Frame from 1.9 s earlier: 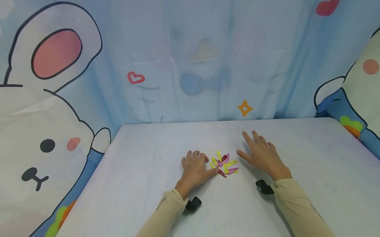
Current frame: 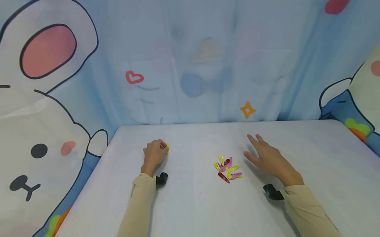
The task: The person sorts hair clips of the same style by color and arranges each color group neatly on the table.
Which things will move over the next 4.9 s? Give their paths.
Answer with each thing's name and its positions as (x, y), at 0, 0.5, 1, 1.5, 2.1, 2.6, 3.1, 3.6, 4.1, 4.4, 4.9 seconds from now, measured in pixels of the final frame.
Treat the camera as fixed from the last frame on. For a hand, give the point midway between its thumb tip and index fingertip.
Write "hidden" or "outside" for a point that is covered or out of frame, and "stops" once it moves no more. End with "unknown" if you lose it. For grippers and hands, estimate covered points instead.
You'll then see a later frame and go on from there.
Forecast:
yellow hair clip: (221, 159) (221, 159) (221, 159) (221, 157) (221, 160) (211, 153) (190, 148) (178, 142) (172, 143) stops
right hand: (255, 145) (243, 147) (230, 156) (231, 157) (231, 160) (222, 152) (202, 147) (189, 140) (184, 141) stops

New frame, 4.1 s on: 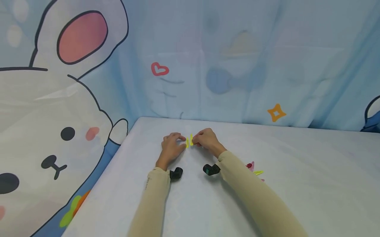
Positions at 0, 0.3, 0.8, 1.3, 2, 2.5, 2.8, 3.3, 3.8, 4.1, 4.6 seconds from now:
yellow hair clip: (236, 169) (236, 169) (236, 169) (236, 169) (236, 169) (236, 169) (236, 169) (233, 169) (233, 163) (234, 158) (232, 153)
right hand: (203, 140) (202, 142) (203, 142) (203, 142) (214, 137) (244, 152) (246, 164) (245, 169) (245, 165) (246, 159) (241, 154)

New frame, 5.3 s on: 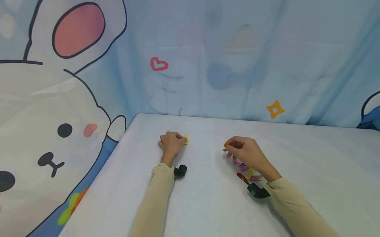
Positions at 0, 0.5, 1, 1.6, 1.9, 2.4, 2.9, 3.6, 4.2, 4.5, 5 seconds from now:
yellow hair clip: (225, 146) (217, 139) (205, 134) (194, 139) (192, 140) stops
right hand: (235, 147) (228, 141) (217, 134) (206, 139) (204, 141) (201, 142) (202, 142) (222, 136) (262, 156) (267, 166) (265, 169)

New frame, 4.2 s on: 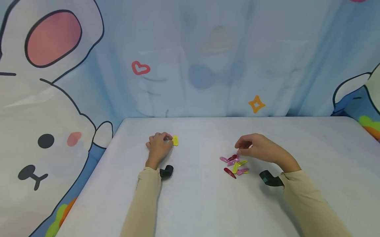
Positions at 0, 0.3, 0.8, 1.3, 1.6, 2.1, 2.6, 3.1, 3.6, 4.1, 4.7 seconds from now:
yellow hair clip: (240, 163) (240, 163) (240, 163) (244, 156) (245, 153) (222, 138) (190, 135) (180, 139) stops
right hand: (245, 150) (251, 159) (249, 163) (253, 155) (252, 149) (231, 136) (200, 133) (193, 137) stops

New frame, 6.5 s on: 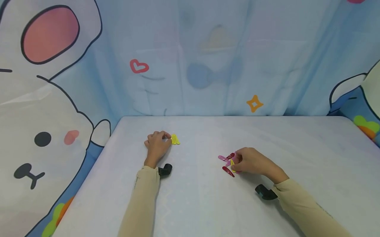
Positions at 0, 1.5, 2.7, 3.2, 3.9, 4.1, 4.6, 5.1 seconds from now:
yellow hair clip: (233, 167) (230, 159) (191, 141) (184, 139) (180, 140) stops
right hand: (243, 166) (241, 158) (203, 141) (196, 139) (193, 139) (193, 138) (193, 139) (195, 135)

